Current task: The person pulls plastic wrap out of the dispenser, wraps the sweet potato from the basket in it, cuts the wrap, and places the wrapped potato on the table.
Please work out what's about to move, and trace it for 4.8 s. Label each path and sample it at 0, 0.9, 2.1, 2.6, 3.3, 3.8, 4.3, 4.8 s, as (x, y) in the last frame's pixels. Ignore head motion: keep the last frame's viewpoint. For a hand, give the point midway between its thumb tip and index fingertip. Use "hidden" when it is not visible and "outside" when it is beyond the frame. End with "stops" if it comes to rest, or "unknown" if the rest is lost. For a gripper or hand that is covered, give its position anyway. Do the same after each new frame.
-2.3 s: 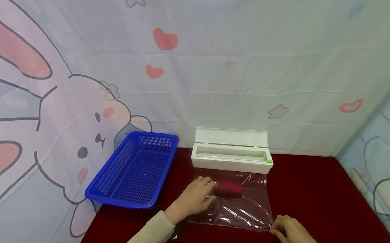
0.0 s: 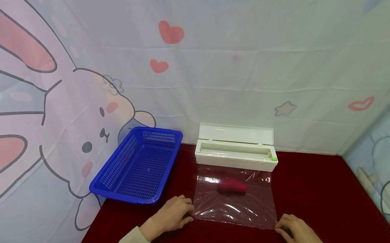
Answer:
clear plastic wrap sheet: (235, 198) (235, 195) (235, 192) (235, 191) (235, 188) (235, 187) stops
left hand: (191, 213) (192, 206) (192, 198) (193, 193) (193, 187) (192, 184) (192, 179) (193, 175)
right hand: (269, 225) (271, 222) (272, 216) (272, 213) (272, 206) (271, 201) (271, 193) (269, 185)

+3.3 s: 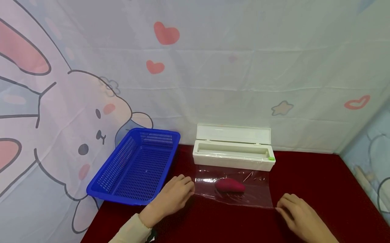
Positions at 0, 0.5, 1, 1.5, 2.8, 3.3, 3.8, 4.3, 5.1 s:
left hand: (191, 188) (190, 185) (190, 180) (191, 175) (193, 164) (193, 166) (194, 168) (193, 171) (194, 175)
right hand: (270, 206) (269, 200) (269, 193) (267, 185) (265, 173) (264, 173) (262, 176) (262, 180) (261, 184)

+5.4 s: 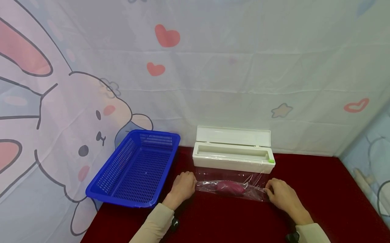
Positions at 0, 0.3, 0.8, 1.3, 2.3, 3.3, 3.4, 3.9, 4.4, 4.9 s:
left hand: (193, 178) (193, 179) (193, 180) (193, 180) (193, 178) (202, 171) (203, 171) (209, 167) (214, 167) (218, 168)
right hand: (260, 187) (260, 187) (260, 188) (260, 188) (263, 186) (266, 172) (267, 171) (267, 167) (265, 161) (263, 158)

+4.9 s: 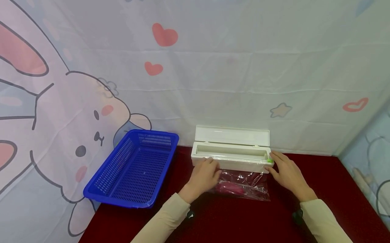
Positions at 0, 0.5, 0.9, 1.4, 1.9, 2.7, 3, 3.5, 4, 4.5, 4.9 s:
left hand: (216, 167) (221, 166) (223, 165) (224, 165) (228, 165) (245, 163) (251, 162) (259, 160) (263, 158) (265, 159) (266, 159)

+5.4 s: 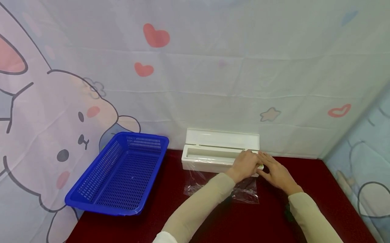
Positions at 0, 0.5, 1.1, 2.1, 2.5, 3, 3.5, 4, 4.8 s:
green slide cutter: (259, 165) (259, 164) (258, 164) (255, 163) (253, 163) (252, 163) (252, 163) (251, 163) (249, 163)
left hand: (255, 162) (253, 160) (252, 161) (247, 161) (247, 161) (246, 161) (245, 161) (243, 161) (242, 161)

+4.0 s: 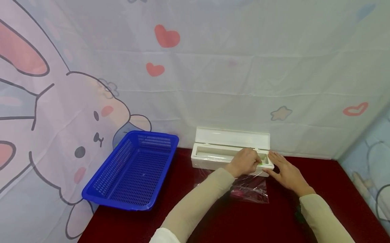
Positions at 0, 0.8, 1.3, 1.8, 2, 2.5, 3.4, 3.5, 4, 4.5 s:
green slide cutter: (261, 163) (259, 163) (253, 163) (248, 162) (247, 162) (242, 161) (232, 161) (232, 160) (229, 161) (223, 159)
left hand: (253, 160) (251, 160) (246, 160) (241, 159) (241, 159) (236, 158) (228, 157) (227, 157) (225, 157) (220, 156)

